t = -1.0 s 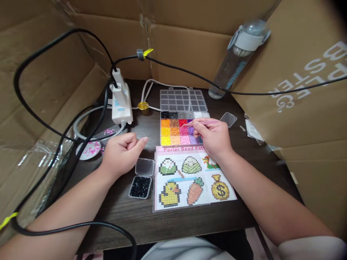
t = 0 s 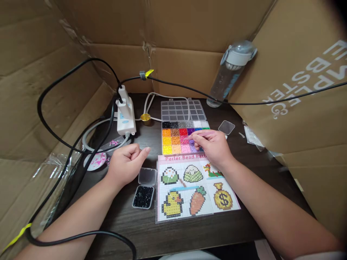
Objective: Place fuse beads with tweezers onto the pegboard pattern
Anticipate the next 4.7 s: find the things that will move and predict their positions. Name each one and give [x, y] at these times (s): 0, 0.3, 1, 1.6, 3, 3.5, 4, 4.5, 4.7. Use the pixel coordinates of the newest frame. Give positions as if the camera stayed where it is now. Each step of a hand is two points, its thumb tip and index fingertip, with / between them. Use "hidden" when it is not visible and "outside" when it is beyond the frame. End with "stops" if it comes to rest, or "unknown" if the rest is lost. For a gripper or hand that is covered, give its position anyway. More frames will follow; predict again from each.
pink metal tweezers: [198, 136] [198, 136] [184, 140] [184, 139] [187, 138] [184, 140] [184, 139] [184, 139] [189, 137]
right hand: [191, 135]/[189, 138] [189, 135]/[187, 138] [175, 141]/[173, 141] [176, 140]/[174, 140] [178, 139]/[176, 139] [176, 140]/[174, 140] [176, 140]/[174, 140] [176, 140]/[174, 140] [180, 137]/[178, 137]

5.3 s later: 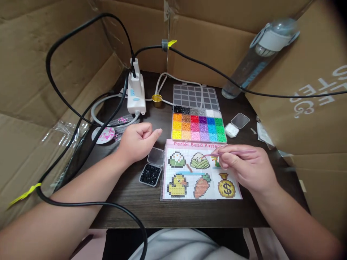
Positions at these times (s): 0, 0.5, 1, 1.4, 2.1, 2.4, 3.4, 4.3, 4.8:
pink metal tweezers: [228, 153] [212, 160] [228, 149] [234, 145] [212, 150] [208, 157] [204, 163] [228, 139] [195, 124]
right hand: [219, 154]/[216, 152] [205, 161]/[201, 161] [221, 149]/[219, 147] [229, 145]/[224, 143] [206, 151]/[203, 150] [198, 160]/[194, 160] [193, 167]/[189, 167] [215, 140]/[213, 139] [186, 123]/[183, 123]

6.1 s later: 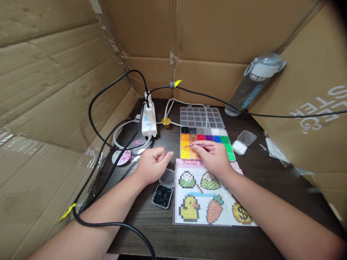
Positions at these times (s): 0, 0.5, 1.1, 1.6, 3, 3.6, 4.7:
pink metal tweezers: [200, 145] [200, 145] [200, 145] [210, 142] [215, 186] [215, 185] [246, 152]
right hand: [193, 146]/[191, 145] [193, 145]/[191, 145] [193, 145]/[190, 145] [202, 141]/[199, 141] [207, 187]/[201, 189] [207, 187]/[202, 189] [236, 149]/[234, 154]

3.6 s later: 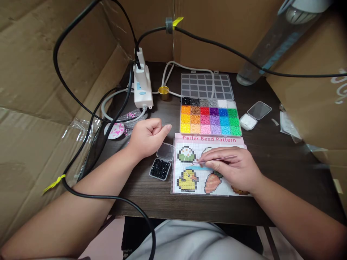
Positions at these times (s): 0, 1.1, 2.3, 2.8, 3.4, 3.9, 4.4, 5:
pink metal tweezers: [215, 160] [257, 124] [248, 123] [243, 126] [244, 123] [212, 114] [211, 119] [219, 115]
right hand: [205, 162]/[199, 163] [244, 121]/[240, 127] [238, 122]/[231, 124] [231, 125]/[227, 124] [233, 124]/[231, 120] [201, 116]/[198, 117] [202, 118]/[198, 119] [208, 114]/[204, 115]

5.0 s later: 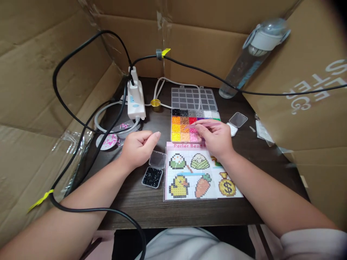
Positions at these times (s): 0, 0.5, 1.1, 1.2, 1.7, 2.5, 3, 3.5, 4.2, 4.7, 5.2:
pink metal tweezers: [204, 126] [208, 123] [193, 125] [193, 125] [193, 126] [201, 124] [195, 153] [194, 157] [194, 155] [195, 126] [192, 126]
right hand: [195, 125]/[192, 126] [199, 122]/[195, 123] [186, 126]/[184, 125] [185, 126]/[184, 126] [185, 126]/[183, 127] [190, 124]/[187, 126] [187, 161]/[184, 162] [188, 164]/[184, 165] [188, 161]/[184, 162] [187, 126]/[185, 127] [184, 125]/[183, 126]

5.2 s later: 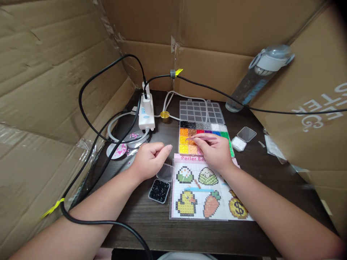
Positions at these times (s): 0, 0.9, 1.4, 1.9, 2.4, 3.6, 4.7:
pink metal tweezers: [202, 139] [206, 142] [205, 171] [205, 170] [205, 170] [209, 138] [202, 138]
right hand: [194, 138]/[192, 138] [198, 144]/[196, 145] [198, 178]/[194, 179] [198, 179]/[194, 179] [198, 179]/[194, 180] [199, 138]/[197, 139] [195, 138]/[194, 139]

